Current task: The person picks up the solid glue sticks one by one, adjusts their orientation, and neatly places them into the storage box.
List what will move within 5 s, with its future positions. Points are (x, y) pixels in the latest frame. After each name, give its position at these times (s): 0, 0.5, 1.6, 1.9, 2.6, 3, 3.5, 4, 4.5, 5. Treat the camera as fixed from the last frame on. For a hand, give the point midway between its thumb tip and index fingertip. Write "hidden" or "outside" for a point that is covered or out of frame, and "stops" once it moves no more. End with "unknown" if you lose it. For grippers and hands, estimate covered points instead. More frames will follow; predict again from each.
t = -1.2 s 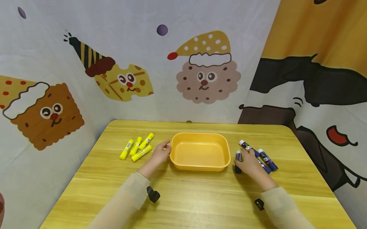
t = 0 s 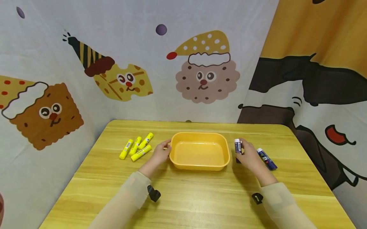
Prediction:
blue glue stick with white cap: (238, 151) (233, 144) (194, 150) (188, 151) (180, 153) (178, 153) stops
right hand: (240, 146) (235, 140) (194, 145) (188, 146) (179, 150) (177, 150) (177, 147) (183, 146) (190, 144) (206, 142)

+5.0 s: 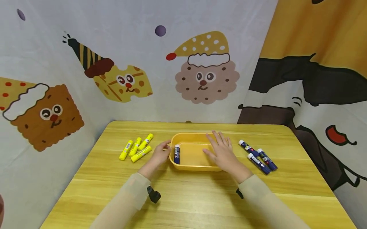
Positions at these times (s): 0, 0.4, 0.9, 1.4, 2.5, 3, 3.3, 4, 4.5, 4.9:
blue glue stick with white cap: (259, 163) (258, 163) (257, 162) (255, 161) (253, 164) (249, 158) (246, 153) (235, 149) (223, 146) (211, 147)
right hand: (206, 142) (228, 140) (248, 147) (252, 156) (253, 161) (250, 155) (246, 151) (235, 144) (223, 141) (212, 142)

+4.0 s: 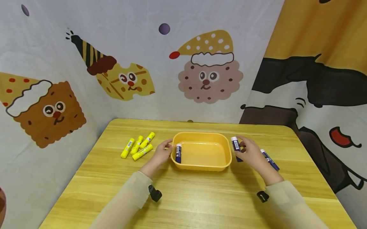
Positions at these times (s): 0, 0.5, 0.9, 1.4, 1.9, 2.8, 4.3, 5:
blue glue stick with white cap: (237, 149) (225, 146) (213, 147) (202, 148) (192, 151) (184, 153) stops
right hand: (237, 144) (225, 141) (214, 142) (202, 144) (193, 147) (184, 150) (188, 146) (212, 136)

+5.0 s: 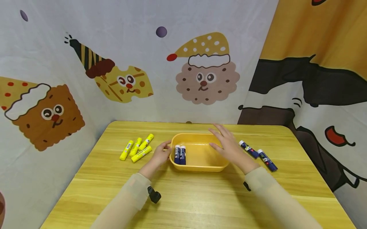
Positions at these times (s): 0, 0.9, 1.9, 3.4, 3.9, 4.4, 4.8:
blue glue stick with white cap: (249, 149) (249, 149) (245, 147) (235, 141) (229, 137) (220, 140) (213, 143)
right hand: (210, 137) (240, 136) (244, 145) (236, 135) (231, 130) (220, 133) (211, 136)

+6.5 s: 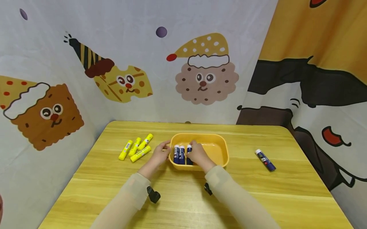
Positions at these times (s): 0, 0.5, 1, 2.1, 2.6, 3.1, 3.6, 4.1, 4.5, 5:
right hand: (189, 150) (188, 151) (189, 147) (214, 142) (232, 142) (251, 146) (259, 152) (261, 154) (263, 155) (262, 153)

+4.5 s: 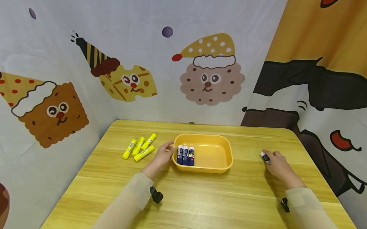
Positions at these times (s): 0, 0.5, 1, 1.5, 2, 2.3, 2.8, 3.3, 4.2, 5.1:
blue glue stick with white cap: (268, 161) (267, 159) (257, 153) (247, 148) (237, 146) (225, 148) (208, 153) (201, 154) stops
right hand: (268, 158) (267, 155) (256, 150) (245, 144) (237, 140) (226, 142) (209, 148) (201, 149) (197, 151) (199, 146)

